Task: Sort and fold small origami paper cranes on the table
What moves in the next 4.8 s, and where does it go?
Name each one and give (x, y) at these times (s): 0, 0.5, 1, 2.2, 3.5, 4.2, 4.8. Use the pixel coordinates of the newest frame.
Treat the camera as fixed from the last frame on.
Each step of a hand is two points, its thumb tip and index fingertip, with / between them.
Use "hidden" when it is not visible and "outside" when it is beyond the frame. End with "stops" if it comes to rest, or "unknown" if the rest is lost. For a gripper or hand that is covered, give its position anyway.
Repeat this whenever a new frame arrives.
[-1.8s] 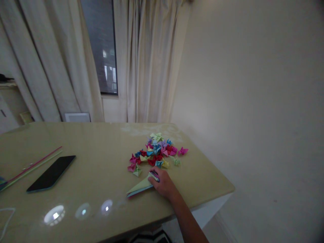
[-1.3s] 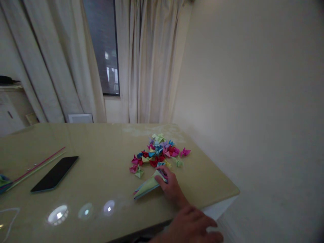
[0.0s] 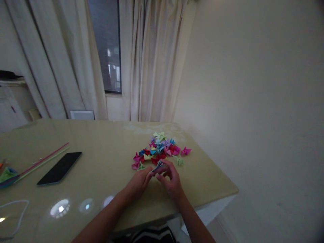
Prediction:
stack of folded paper triangles: (157, 168) (160, 169) (159, 174) (156, 180) hidden hidden hidden
pile of colorful origami pieces: (158, 151) (158, 151) (158, 151) (158, 151) (158, 151) (159, 147) (157, 142)
left hand: (154, 172)/(155, 175) (156, 173)/(156, 182) (153, 172)/(156, 171) (144, 185)/(149, 179) (163, 130)/(157, 133) (155, 167)/(150, 147) (149, 142)/(145, 130)
right hand: (157, 175)/(161, 161) (159, 173)/(160, 167) (157, 178)/(159, 171) (153, 172)/(156, 163) (189, 139)/(189, 141) (163, 139)/(162, 137) (163, 137)/(162, 134)

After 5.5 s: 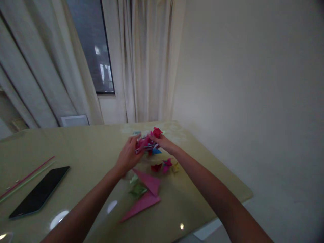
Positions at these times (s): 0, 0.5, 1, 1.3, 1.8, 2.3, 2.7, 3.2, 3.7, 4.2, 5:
pile of colorful origami pieces: (148, 143) (145, 149) (144, 145) (142, 156) (130, 154) (120, 159) (120, 159) (120, 161) (106, 162) (98, 165) (98, 165)
yellow paper crane: (175, 167) (175, 167) (175, 167) (175, 167) (175, 167) (175, 167) (175, 167) (175, 167) (133, 157) (137, 161) (145, 168)
pink folded paper triangle: (149, 182) (149, 182) (149, 182) (149, 182) (149, 182) (149, 182) (138, 214) (78, 222) hidden hidden hidden
left hand: (143, 149)/(142, 135) (140, 166)/(130, 147) (139, 137)/(133, 125) (128, 161)/(126, 152) (142, 165)/(145, 156) (164, 242)/(174, 210) (186, 238)/(191, 211) (128, 186)/(134, 181) (136, 169)/(139, 167) (130, 164)/(135, 160) (138, 168)/(140, 166)
right hand: (147, 137)/(148, 140) (154, 133)/(156, 131) (143, 131)/(142, 132) (166, 144)/(166, 142) (142, 149)/(140, 144) (197, 166)/(191, 157) (180, 180)/(181, 165) (146, 145)/(149, 138) (136, 143)/(133, 142) (147, 156)/(146, 152) (146, 166)/(144, 164)

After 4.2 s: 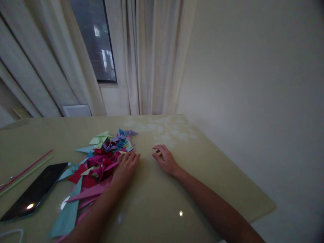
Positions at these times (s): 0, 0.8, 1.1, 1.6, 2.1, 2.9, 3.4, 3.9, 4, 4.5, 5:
yellow paper crane: (142, 164) (154, 180) (177, 149) (170, 152) (173, 162) (173, 162) (173, 162) (173, 162) (173, 162) (168, 152) (148, 170)
light green paper crane: (161, 174) (161, 174) (123, 159) (136, 164) (152, 170) (170, 153) (177, 150) (178, 153) (178, 153) (171, 152) (156, 167)
light green paper crane: hidden hidden hidden hidden hidden (127, 163) (139, 172) (145, 175) (146, 174) (153, 170) (159, 167)
left hand: (134, 162)/(140, 157) (144, 170)/(146, 166) (123, 164)/(123, 154) (129, 164)/(133, 163) (146, 175)/(152, 172) (130, 166)/(135, 166) (146, 171)/(144, 166) (152, 176)/(150, 168) (151, 176)/(151, 166) (117, 163)/(115, 151) (124, 161)/(123, 153)
right hand: (153, 154)/(152, 149) (152, 168)/(150, 165) (177, 146)/(175, 146) (173, 149)/(171, 145) (148, 173)/(145, 172) (171, 154)/(170, 154) (183, 148)/(182, 147) (147, 177)/(146, 173) (151, 172)/(150, 170) (163, 154)/(167, 141) (151, 172)/(149, 164)

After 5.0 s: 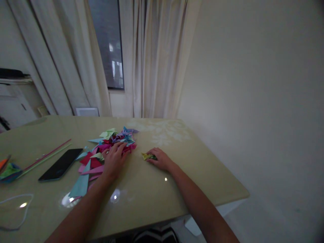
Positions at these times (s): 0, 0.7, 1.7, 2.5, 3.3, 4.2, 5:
yellow paper crane: (145, 157) hidden (155, 153) stops
light green paper crane: (151, 157) hidden (161, 151) stops
light green paper crane: (154, 158) hidden (162, 156) stops
red paper crane: hidden (136, 149) (165, 136) (166, 145) stops
magenta paper crane: hidden hidden hidden (139, 148) (178, 138) (175, 145) (175, 145)
magenta paper crane: hidden hidden hidden hidden hidden (141, 153) (159, 143)
left hand: (127, 150)/(126, 143) (131, 152)/(136, 145) (134, 156)/(139, 147) (136, 154)/(138, 153) (127, 154)/(126, 148) (138, 155)/(139, 152) (123, 155)/(124, 151)
right hand: (147, 161)/(146, 155) (147, 158)/(144, 154) (165, 140)/(164, 138) (168, 140)/(168, 139) (179, 138)/(178, 137) (149, 150)/(146, 147) (160, 142)/(159, 143)

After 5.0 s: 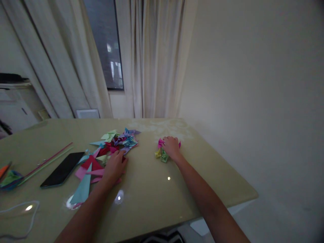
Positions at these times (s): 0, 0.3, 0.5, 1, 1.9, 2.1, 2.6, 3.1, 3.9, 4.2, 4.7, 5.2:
dark red paper crane: (124, 159) (133, 154) (144, 158) (159, 152) (155, 157) stops
purple folded paper triangle: hidden hidden hidden (123, 147) (129, 149) (128, 146) (137, 147) (145, 162) (160, 176) (164, 180) stops
light blue folded paper triangle: hidden hidden hidden hidden (134, 149) (134, 149) (134, 149) (134, 149) (133, 149) (133, 143) (177, 164) (167, 169)
pink folded paper triangle: hidden hidden hidden hidden hidden hidden hidden (138, 149) (137, 155) (149, 174) stops
left hand: (125, 157)/(126, 152) (138, 157)/(136, 146) (145, 162)/(145, 152) (130, 155)/(132, 151) (130, 152)/(133, 148) (128, 148)/(129, 144) (143, 154)/(143, 150) (154, 167)/(154, 165) (129, 150)/(130, 149) (131, 150)/(133, 147) (156, 174)/(158, 169) (155, 169)/(156, 169)
right hand: (162, 143)/(161, 143) (150, 149)/(149, 147) (144, 156)/(143, 154) (164, 153)/(163, 154) (160, 157)/(160, 159) (161, 155)/(161, 155) (161, 154)/(161, 154) (152, 163)/(153, 164) (164, 166)/(166, 164) (162, 166)/(163, 159) (174, 161)/(175, 165) (169, 163)/(170, 165)

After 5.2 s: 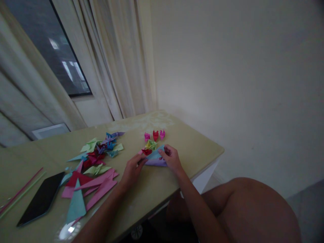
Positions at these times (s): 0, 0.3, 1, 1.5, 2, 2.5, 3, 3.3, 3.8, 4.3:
light blue folded paper triangle: (156, 154) (157, 157) (157, 162) (157, 162) (157, 162) (157, 162) (157, 162) (157, 162) (157, 162) hidden
pink folded paper triangle: (140, 153) (140, 153) (140, 153) (130, 152) (154, 157) (151, 157) (156, 157) (154, 156) (155, 161) (152, 164)
left hand: (147, 159)/(148, 160) (146, 160)/(148, 159) (146, 162)/(148, 163) (132, 153)/(129, 155) (150, 161)/(149, 158) (149, 164)/(151, 162) (148, 162)/(149, 151) (146, 157)/(146, 157) (148, 164)/(150, 160) (120, 153)/(121, 147)
right hand: (158, 150)/(159, 151) (162, 147)/(162, 152) (167, 146)/(166, 154) (160, 150)/(161, 155) (156, 154)/(158, 156) (152, 164)/(153, 151) (156, 161)/(151, 162) (156, 156)/(154, 157) (160, 155)/(163, 158) (158, 160)/(158, 160)

